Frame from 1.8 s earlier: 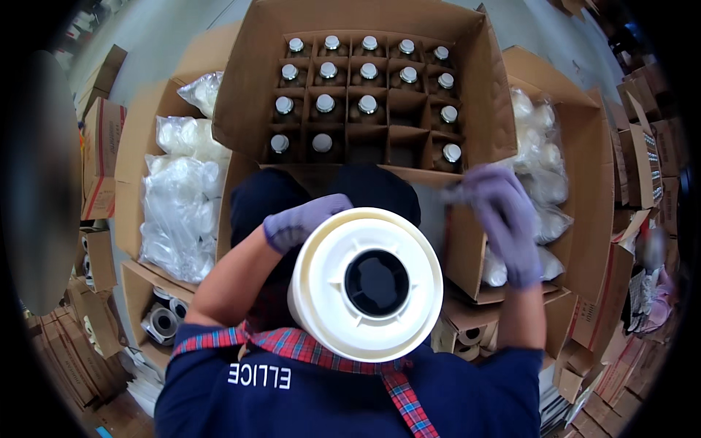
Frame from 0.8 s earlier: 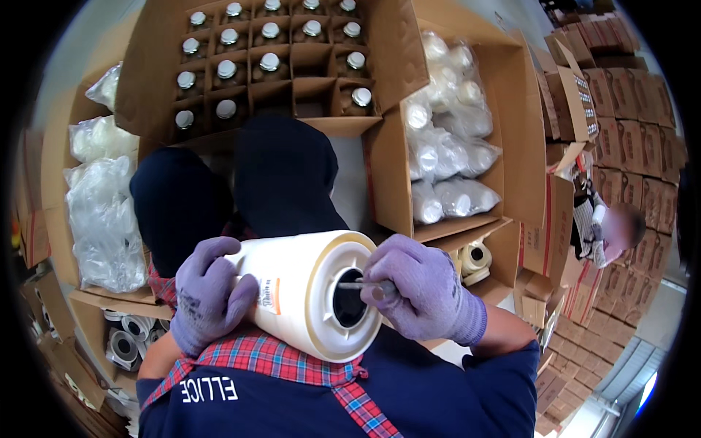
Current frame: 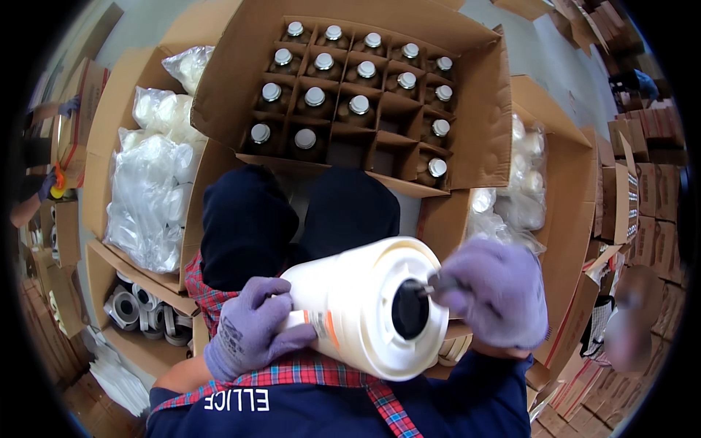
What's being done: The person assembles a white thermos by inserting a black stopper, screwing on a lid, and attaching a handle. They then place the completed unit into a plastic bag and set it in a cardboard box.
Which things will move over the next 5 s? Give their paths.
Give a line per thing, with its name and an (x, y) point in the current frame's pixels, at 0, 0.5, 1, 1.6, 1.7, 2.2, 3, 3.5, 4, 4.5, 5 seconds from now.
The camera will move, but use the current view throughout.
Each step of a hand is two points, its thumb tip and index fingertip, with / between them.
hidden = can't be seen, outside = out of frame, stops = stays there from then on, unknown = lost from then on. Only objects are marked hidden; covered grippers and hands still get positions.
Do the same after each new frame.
white thermos with handle: (359, 306) (343, 260) (345, 295) (334, 320) (324, 342) (323, 343) (322, 347) (325, 327) (280, 252) (318, 274) (295, 275)
two-pronged metal wrench: (432, 288) (372, 203) (409, 274) (391, 329) (370, 345) (368, 346) (367, 354) (404, 322) hidden hidden hidden
clear plastic bag: (148, 197) (148, 197) (148, 197) (148, 197) (148, 197) (148, 197) (148, 197) (148, 197) (148, 197) (148, 197) (141, 214)
left hand: (312, 332)/(283, 305) (283, 292)/(272, 279) (298, 329)/(273, 293) (282, 349)/(280, 314) (270, 346)/(265, 310) (273, 324)/(313, 294) (286, 320)/(335, 288) (265, 322)/(296, 278) (244, 309)/(250, 288) (306, 272)/(300, 258) (152, 206)/(121, 205)
right hand: (425, 290)/(443, 270) (369, 204)/(389, 194) (395, 300)/(419, 281) (408, 385)/(408, 377) (393, 388)/(389, 383) (387, 402)/(380, 395) (384, 390)/(372, 383) (435, 353)/(444, 340) (408, 168)/(419, 164) (447, 209)/(451, 155) (426, 172)/(432, 142)

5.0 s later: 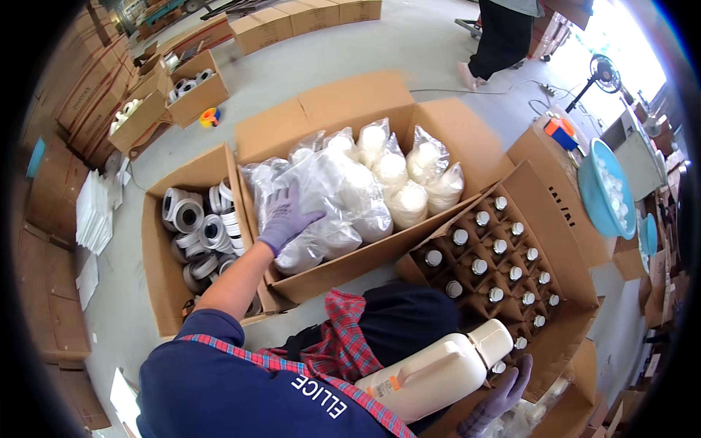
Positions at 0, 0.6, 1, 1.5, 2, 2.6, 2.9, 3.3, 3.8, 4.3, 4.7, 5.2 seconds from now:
white thermos with handle: (433, 376) (433, 376) (433, 376) (433, 376) (433, 376) (422, 380) (352, 347) (368, 109) (399, 130) hidden hidden hidden
clear plastic bag: (310, 203) (478, 209) (481, 235) (472, 280) (439, 328) (436, 368) (337, 334) (363, 115) (395, 129) hidden hidden hidden
left hand: (324, 211)/(300, 174) (473, 314)/(478, 302) (498, 319)/(511, 257) (452, 280)/(464, 270) (387, 350)/(393, 346) (421, 357)/(426, 337) (320, 342)/(336, 309) (350, 151)/(348, 140) (398, 154)/(386, 147) (388, 134)/(388, 124) (362, 237)/(367, 213) (440, 350)/(452, 344)
right hand: (515, 370)/(528, 356) (514, 329)/(559, 289) (540, 316)/(552, 299) (508, 334)/(505, 320) (437, 394)/(441, 389) (371, 433)/(371, 425) (378, 430)/(382, 418) (438, 411)/(449, 400) (441, 412)/(449, 407) (434, 404)/(451, 396) outside (488, 375)/(484, 375)

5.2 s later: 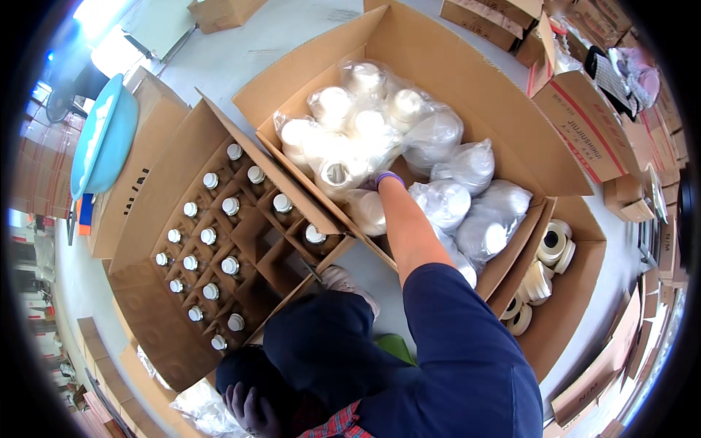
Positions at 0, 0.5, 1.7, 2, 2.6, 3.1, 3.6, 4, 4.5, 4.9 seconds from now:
white thermos shell with handle: (367, 210) (367, 210) (272, 391) (287, 413) (260, 372) (285, 339) (282, 397) (282, 397) (282, 397) (305, 401)
clear plastic bag: (365, 211) (365, 211) (307, 414) outside (287, 420) outside (172, 291) (163, 279) (168, 286) (168, 286)
silver glass vacuum liner: (232, 266) (232, 266) (232, 266) (232, 266) (232, 266) (232, 266) (232, 266) (239, 266) (174, 364) (217, 388)
white thermos cup lid: (371, 208) (371, 208) outside outside outside (303, 427) outside outside outside outside
left hand: (262, 399)/(253, 390) (258, 397)/(248, 388) (177, 390)/(183, 357) (306, 432)/(237, 416) (318, 431)/(263, 435) outside (201, 313)/(182, 295) (194, 310)/(180, 290) (155, 371)/(145, 327) outside/(245, 413)
right hand: (354, 192)/(358, 193) (394, 203)/(393, 202) (332, 398)/(310, 389) (294, 369)/(273, 351) (224, 379)/(246, 367) (234, 323)/(254, 326) (229, 312)/(218, 292) (236, 273)/(228, 261) (145, 369)/(97, 322) (245, 399)/(235, 380)

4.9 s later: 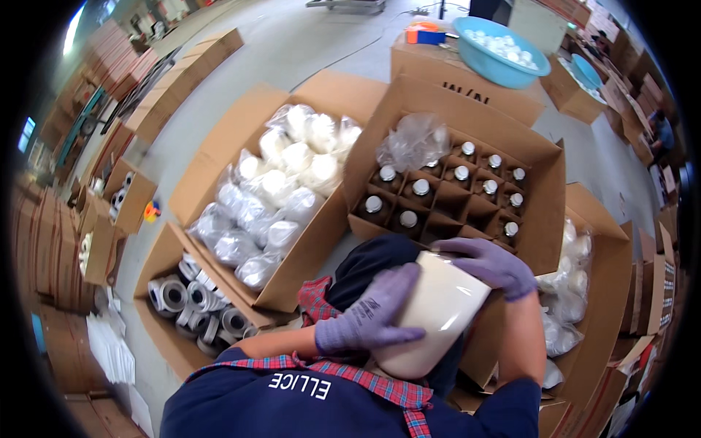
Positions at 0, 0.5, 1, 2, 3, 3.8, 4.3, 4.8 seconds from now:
white thermos shell with handle: (429, 314) (429, 367) (467, 362) (458, 358) (460, 317) (397, 299) (411, 314) (416, 310)
silver glass vacuum liner: (465, 236) (448, 298) (429, 349) (408, 338) hidden hidden hidden hidden
white thermos cup lid: (399, 327) (375, 326) (438, 353) (374, 341) (375, 309) (388, 369) (396, 375) (382, 380)
left hand: (415, 327)/(416, 266) (375, 310)/(382, 295) (441, 381)/(466, 324) (372, 324)/(395, 303) (347, 352)/(369, 307) (398, 235)/(405, 233) (358, 260)/(374, 240) (338, 275)/(347, 270)
right hand: (455, 266)/(444, 248) (472, 394)/(473, 378) (483, 367)/(485, 348) (492, 363)/(494, 345) (515, 335)/(512, 311) (510, 420)/(518, 423) (473, 430)/(486, 436) (494, 437)/outside

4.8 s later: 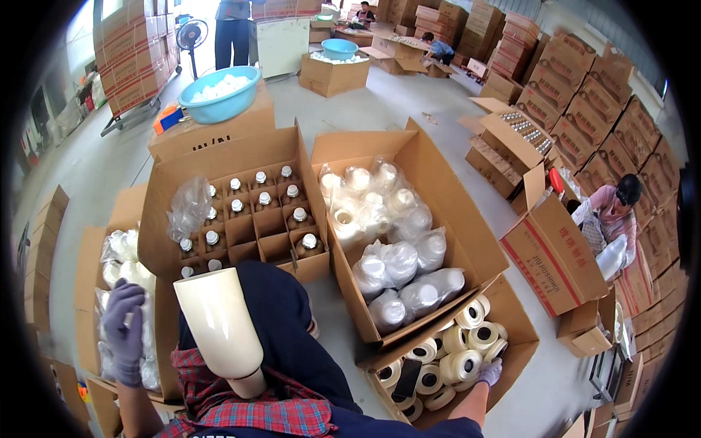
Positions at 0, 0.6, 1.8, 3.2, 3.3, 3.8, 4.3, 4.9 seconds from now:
white thermos shell with handle: (220, 323) (220, 323) (220, 323) (220, 323) (220, 323) (227, 300) stops
round white base with black stopper: hidden (488, 357) (175, 206) (211, 255) (214, 256) (214, 257) (191, 233) (193, 230)
left hand: (137, 306)/(140, 301) (152, 307)/(153, 297) (183, 231)/(169, 196) (183, 269)/(208, 241) (189, 270)/(208, 243) (190, 250)/(211, 252) (202, 244)/(219, 246) (203, 253)/(214, 248)
right hand: (482, 361)/(492, 359) (479, 359)/(498, 357) (189, 222)/(193, 183) (230, 249)/(225, 244) (231, 249)/(226, 246) (217, 266)/(213, 244) (211, 251)/(206, 221) (199, 252)/(191, 222)

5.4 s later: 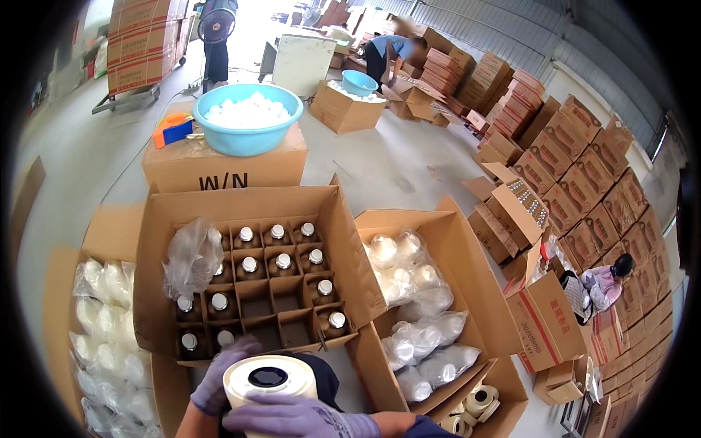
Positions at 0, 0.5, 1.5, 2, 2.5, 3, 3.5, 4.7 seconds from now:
two-pronged metal wrench: (322, 339) (322, 339) (322, 339) (322, 339) (322, 339) (319, 338) (317, 337) outside
white thermos shell with handle: (271, 405) (270, 403) outside (298, 431) (299, 435) (290, 425) (256, 423) outside
round white base with black stopper: (268, 379) (258, 373) outside (317, 421) outside (287, 391) (247, 383) outside
left hand: (237, 357)/(253, 340) (210, 351)/(219, 324) (289, 433)/outside unknown
right hand: (282, 423)/(255, 377) (278, 379)/(257, 365) outside (331, 421)/(311, 419) outside (290, 399)/(301, 397) (310, 330)/(320, 327) outside

